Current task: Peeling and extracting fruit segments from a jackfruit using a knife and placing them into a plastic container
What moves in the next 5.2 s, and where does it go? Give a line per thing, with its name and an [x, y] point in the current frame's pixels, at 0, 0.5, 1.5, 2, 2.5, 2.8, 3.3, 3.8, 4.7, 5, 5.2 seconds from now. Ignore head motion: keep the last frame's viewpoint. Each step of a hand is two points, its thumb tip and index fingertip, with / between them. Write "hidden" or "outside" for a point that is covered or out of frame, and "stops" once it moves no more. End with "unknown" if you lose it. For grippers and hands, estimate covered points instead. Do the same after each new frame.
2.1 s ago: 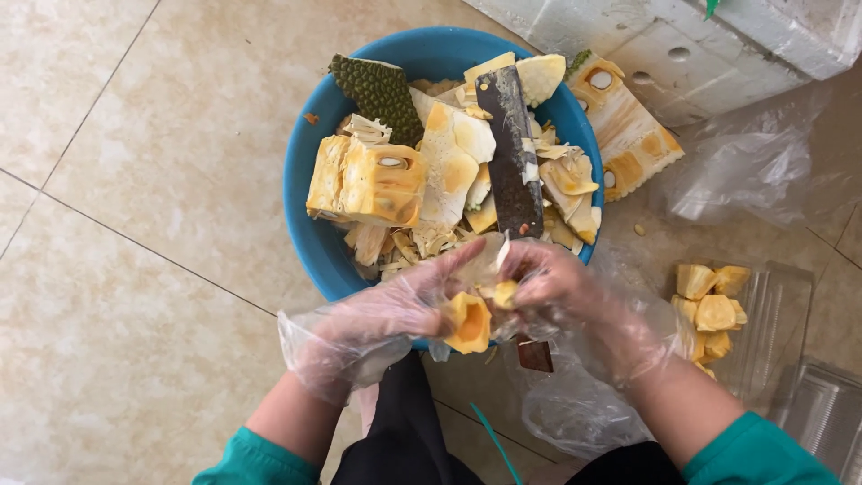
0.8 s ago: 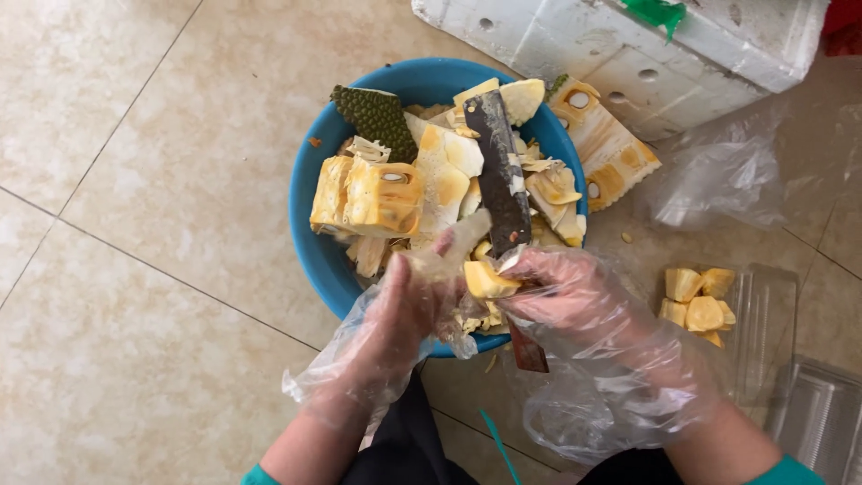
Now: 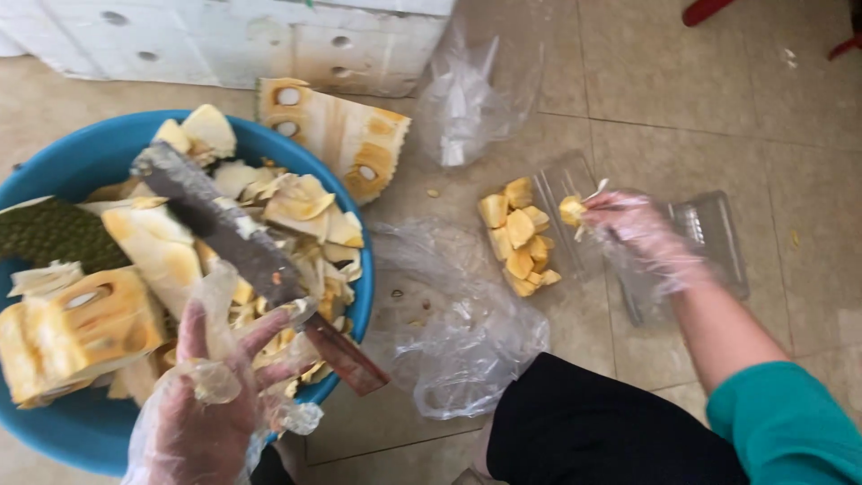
yellow jackfruit pod: [572, 210] [548, 268] stops
wooden-handled cleaver: [256, 259] [256, 259] [256, 259] [256, 259] [256, 259] [256, 259] [256, 259] [285, 252] [264, 249] stops
large pale rind slice: [155, 249] [155, 249] [155, 249] [155, 249] [155, 249] [155, 249] [155, 249] [155, 249] [145, 272] [193, 285] [232, 335]
left hand: [182, 383]/[198, 307] [247, 353]/[255, 288] [235, 350]/[247, 290] [85, 392]/[116, 306] outside outside outside outside outside outside outside
right hand: [583, 220]/[583, 211] [548, 260]/[548, 259] [558, 253]/[552, 238] [529, 222]/[531, 215] [224, 370]/[176, 311] [180, 315]/[183, 244] [104, 274]/[114, 202] [304, 319]/[309, 255] [120, 251]/[92, 223] [195, 295]/[198, 234] [263, 349]/[279, 306]

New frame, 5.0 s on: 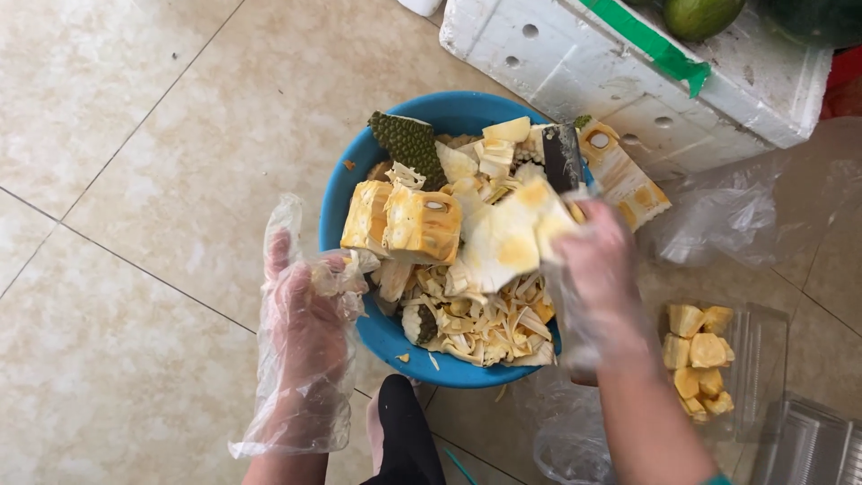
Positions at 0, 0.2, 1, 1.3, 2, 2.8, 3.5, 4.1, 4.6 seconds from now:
large pale rind slice: [509, 238] [489, 288] [430, 317] stops
small jagged rind piece: [509, 199] [509, 199] [509, 199] [509, 199] [543, 258] [490, 316] stops
peeled jackfruit chunk: [403, 222] [403, 222] [403, 222] [403, 222] [403, 222] [402, 221] [403, 253] [567, 218] [783, 331]
left hand: [310, 270]/[275, 230] [317, 268]/[284, 225] [328, 271]/[289, 227] [317, 273]/[274, 228] [311, 270]/[267, 225] [323, 271]/[285, 235] [380, 283]/[373, 185] [643, 268]/[584, 153] [774, 314]/[753, 259]
right hand: [544, 250]/[559, 208] [533, 316]/[548, 290] [472, 345]/[462, 306] [469, 308]/[465, 283] [564, 290]/[554, 252] [428, 230]/[456, 157] [416, 277]/[447, 238] [583, 262]/[660, 202] [798, 367]/[819, 315]

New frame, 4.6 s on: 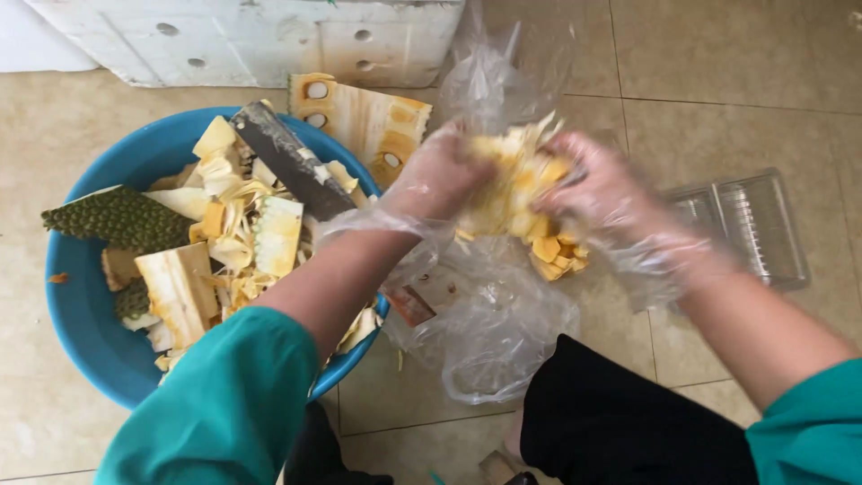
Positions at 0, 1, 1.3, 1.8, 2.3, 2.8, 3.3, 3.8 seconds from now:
wooden-handled cleaver: [323, 199] [323, 199] [323, 199] [323, 199] [323, 199] [323, 199] [323, 199] [327, 216]
peeled jackfruit chunk: [512, 182] [430, 241] stops
large unpeeled jackfruit wedge: [361, 124] [361, 124] [361, 124] [361, 124] [359, 122] [388, 48] [120, 254] [121, 242]
left hand: [493, 173]/[468, 128] [286, 90]/[354, 107] [89, 122]/[168, 109] [222, 71]/[200, 67] [332, 9]/[314, 37] outside outside [58, 258]/[34, 240]
right hand: [530, 209]/[534, 147] [415, 247]/[421, 174] [237, 302]/[212, 216] [396, 151]/[406, 147] [386, 156]/[393, 154] [451, 127]/[463, 84] [228, 237]/[234, 148] [350, 279]/[347, 244]

